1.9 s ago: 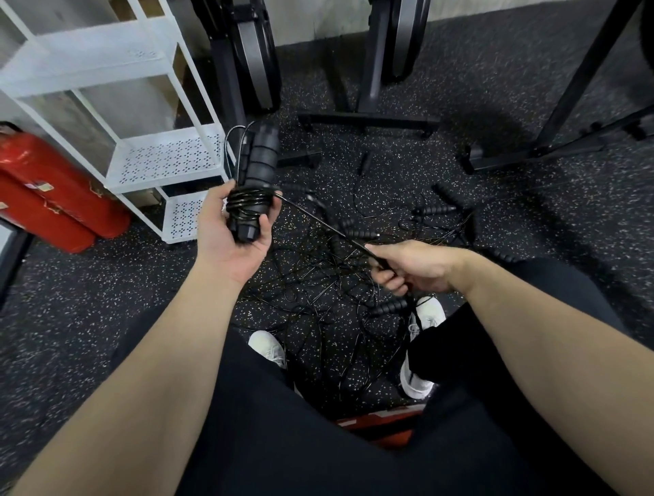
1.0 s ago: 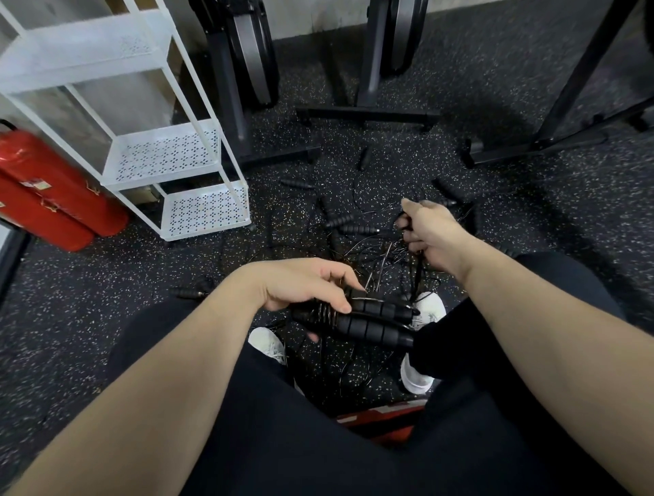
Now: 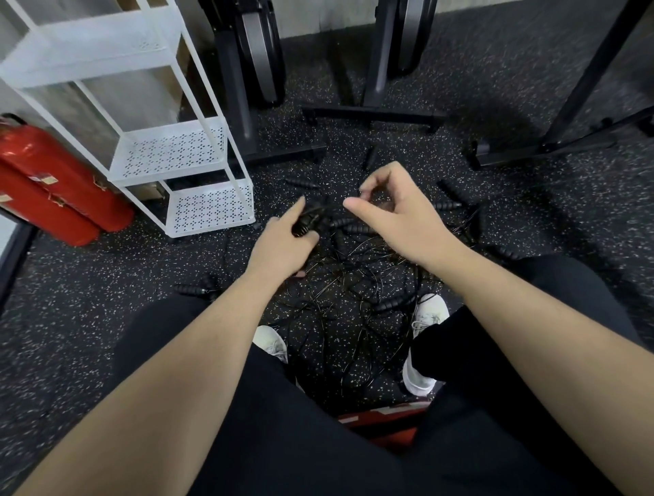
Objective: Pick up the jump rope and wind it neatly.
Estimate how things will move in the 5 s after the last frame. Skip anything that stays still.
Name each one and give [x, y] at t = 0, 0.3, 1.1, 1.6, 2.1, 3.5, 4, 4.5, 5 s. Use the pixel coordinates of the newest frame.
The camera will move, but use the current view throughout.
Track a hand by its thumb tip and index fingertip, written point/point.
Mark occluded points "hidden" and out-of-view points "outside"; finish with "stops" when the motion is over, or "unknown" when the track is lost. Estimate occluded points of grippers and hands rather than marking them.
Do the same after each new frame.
black jump rope with foam handles: [309, 220] [302, 210] [290, 201] [370, 286] [357, 289] [281, 213] [281, 213] [285, 204] [295, 209]
left hand: [315, 231]/[305, 191] [311, 216]/[298, 184] [285, 200]/[291, 197] [362, 289]/[383, 263] [355, 308]/[361, 278] [288, 211]/[268, 183] [294, 210]/[272, 181] [293, 206]/[273, 175] [303, 211]/[291, 178]
right hand: [348, 198]/[362, 192] [365, 230]/[362, 256] [406, 226]/[410, 235] [403, 227]/[406, 236] [374, 196]/[380, 218] [375, 232]/[367, 248] [387, 212]/[386, 224] [379, 216]/[378, 218] [382, 203]/[378, 202]

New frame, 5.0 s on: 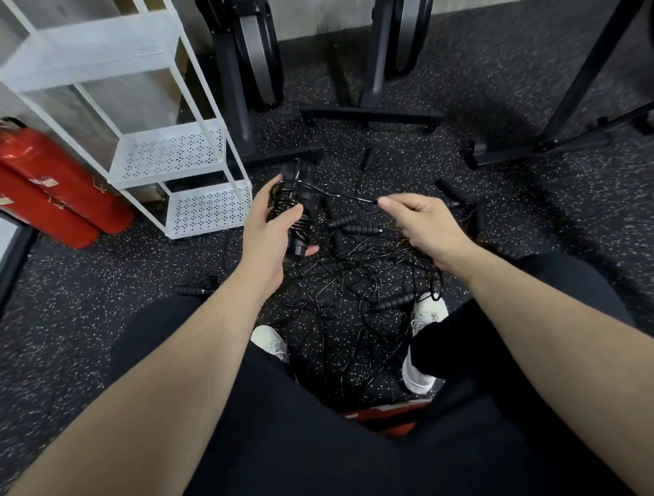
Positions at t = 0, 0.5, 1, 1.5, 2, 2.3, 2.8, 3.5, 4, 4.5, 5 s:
black jump rope with foam handles: [293, 208] [312, 205] [318, 206] [371, 301] [350, 284] [330, 269] [321, 266] [334, 251] [349, 275] [335, 247] [337, 248]
left hand: [301, 210]/[289, 177] [313, 208]/[299, 173] [311, 207]/[338, 196] [366, 312]/[386, 285] [343, 303]/[352, 274] [323, 284]/[333, 237] [326, 267]/[329, 235] [333, 228]/[350, 247] [354, 252]/[357, 260] [334, 226]/[337, 223] [332, 229]/[336, 228]
right hand: [379, 201]/[374, 200] [400, 200]/[398, 211] [372, 235]/[387, 246] [374, 242]/[394, 235] [382, 243]/[380, 243] [398, 247]/[404, 271] [349, 271]/[365, 282] [363, 264]/[387, 274] [374, 283]/[380, 260] [398, 206]/[373, 216] [394, 186]/[375, 184]

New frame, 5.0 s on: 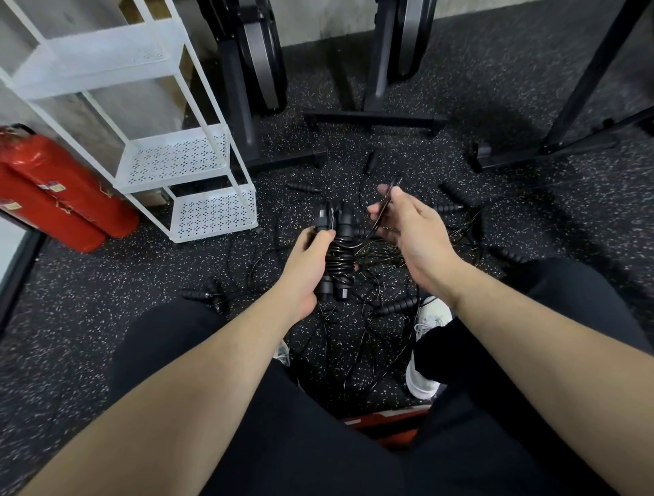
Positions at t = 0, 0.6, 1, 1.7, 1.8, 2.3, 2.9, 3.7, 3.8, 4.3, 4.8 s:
black jump rope with foam handles: [338, 253] [343, 254] [340, 250] [341, 267] [342, 263] [348, 261] [349, 258] [346, 254] [347, 249] [340, 232] [316, 124]
left hand: [334, 234]/[337, 232] [329, 225]/[339, 218] [327, 225]/[338, 223] [342, 236]/[352, 241] [344, 233]/[352, 233] [344, 231]/[349, 222] [347, 234]/[350, 223] [368, 248]/[354, 241] [370, 248]/[353, 234] [356, 196]/[337, 200] [286, 100]/[288, 69]
right hand: [395, 190]/[377, 188] [363, 225]/[363, 207] [361, 217]/[360, 202] [357, 230]/[353, 216] [359, 226]/[354, 213] [358, 225]/[364, 212] [368, 211]/[368, 200] [378, 204]/[374, 203] [399, 195]/[396, 194] [366, 206]/[356, 207] [303, 109]/[311, 109]

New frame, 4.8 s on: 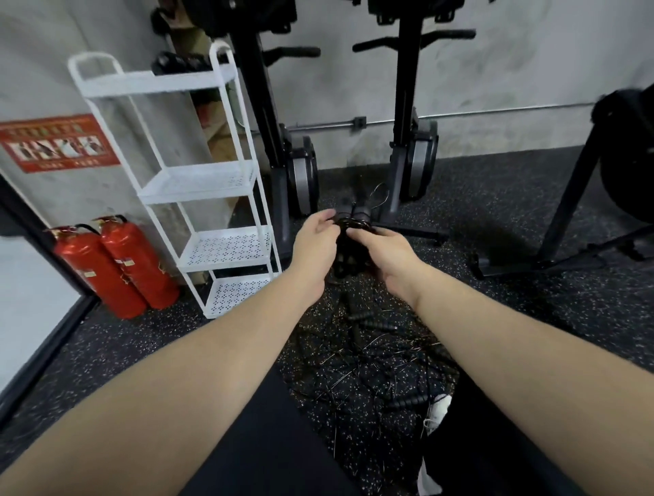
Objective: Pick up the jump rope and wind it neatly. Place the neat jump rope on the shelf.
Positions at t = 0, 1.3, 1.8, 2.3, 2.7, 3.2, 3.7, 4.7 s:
black jump rope with foam handles: [352, 241] [138, 40] [142, 57] [153, 63] [141, 67] [141, 67] hidden hidden
left hand: [334, 227]/[337, 210] [122, 53]/[124, 44] [126, 53]/[128, 48] [140, 69]/[147, 75] [153, 84]/[160, 86] [301, 213]/[304, 215] [358, 319]/[364, 320] [366, 320]/[365, 307]
right hand: [344, 233]/[348, 232] [183, 82]/[175, 70] [204, 82]/[184, 66] [218, 82]/[200, 68] [205, 94]/[192, 81] [326, 202]/[317, 204] [395, 309]/[394, 314] [379, 344]/[376, 347]

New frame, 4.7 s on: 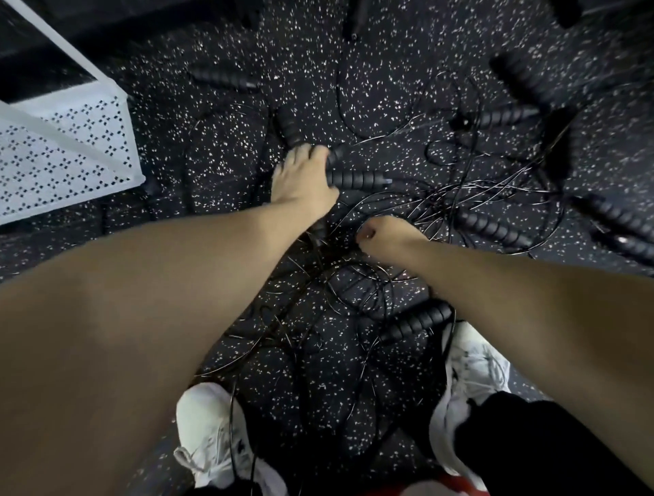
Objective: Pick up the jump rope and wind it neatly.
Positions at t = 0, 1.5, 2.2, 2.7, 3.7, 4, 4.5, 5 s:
black jump rope with foam handles: [339, 174] [371, 310] [347, 257] [346, 256] hidden hidden hidden hidden
left hand: [332, 188]/[326, 153] [365, 273]/[337, 240] [329, 280]/[338, 237] [340, 266]/[306, 198] unknown
right hand: [364, 240]/[356, 243] [378, 275]/[376, 283] [369, 181]/[370, 203] [383, 134]/[370, 151] unknown

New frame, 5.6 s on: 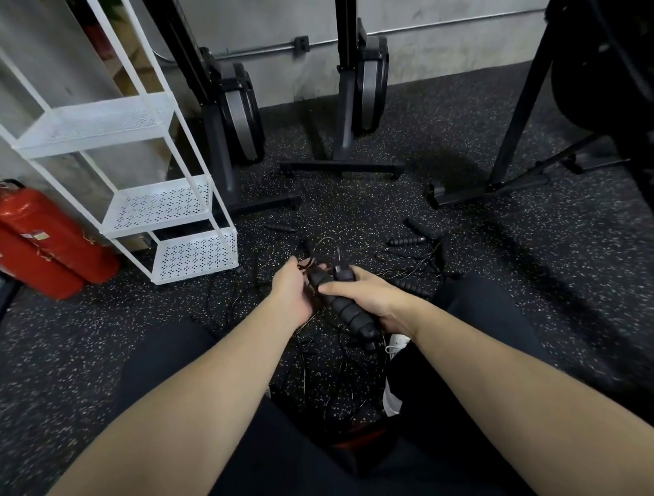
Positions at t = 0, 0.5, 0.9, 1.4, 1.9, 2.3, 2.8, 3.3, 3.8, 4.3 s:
black jump rope with foam handles: [345, 302] [354, 300] [350, 310] [352, 320] [355, 321] [361, 296] [338, 287] [335, 285] [342, 270] [296, 265]
left hand: [294, 260]/[315, 263] [322, 248]/[356, 281] [337, 274]/[354, 287] [337, 320]/[339, 320] [353, 281]/[357, 283] [372, 290]/[372, 283] [346, 283]/[352, 297] [331, 271]/[347, 290] [342, 278]/[342, 274] [313, 255]/[313, 270]
right hand: [319, 288]/[327, 278] [332, 270]/[339, 270] [343, 265]/[346, 273] [360, 250]/[355, 253] [346, 269]/[347, 277] [353, 249]/[359, 255] [375, 224]/[355, 241] [373, 234]/[385, 260] [376, 239]/[373, 260] [328, 283]/[317, 262]

